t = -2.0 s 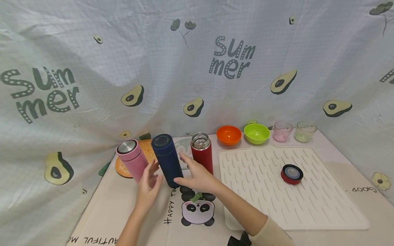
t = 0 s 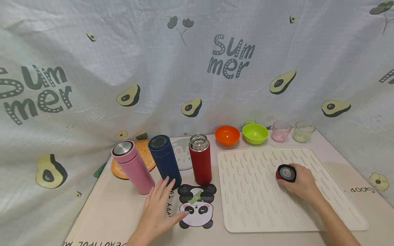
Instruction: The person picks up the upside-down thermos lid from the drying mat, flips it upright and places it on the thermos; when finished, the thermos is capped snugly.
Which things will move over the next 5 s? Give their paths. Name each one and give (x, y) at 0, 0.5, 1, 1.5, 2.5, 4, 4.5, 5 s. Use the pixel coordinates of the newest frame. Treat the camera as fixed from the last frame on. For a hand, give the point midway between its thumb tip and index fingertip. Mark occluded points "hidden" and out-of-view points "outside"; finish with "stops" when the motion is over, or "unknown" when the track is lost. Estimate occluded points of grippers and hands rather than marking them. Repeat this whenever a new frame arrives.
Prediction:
red thermos lid with steel top: (286, 174) (254, 179) (221, 204) (215, 206) (217, 203) (202, 138) stops
left hand: (180, 195) (195, 193) (214, 196) (215, 199) (215, 204) (199, 148) stops
right hand: (282, 173) (248, 178) (215, 202) (210, 205) (210, 201) (195, 136) (192, 138) (194, 135)

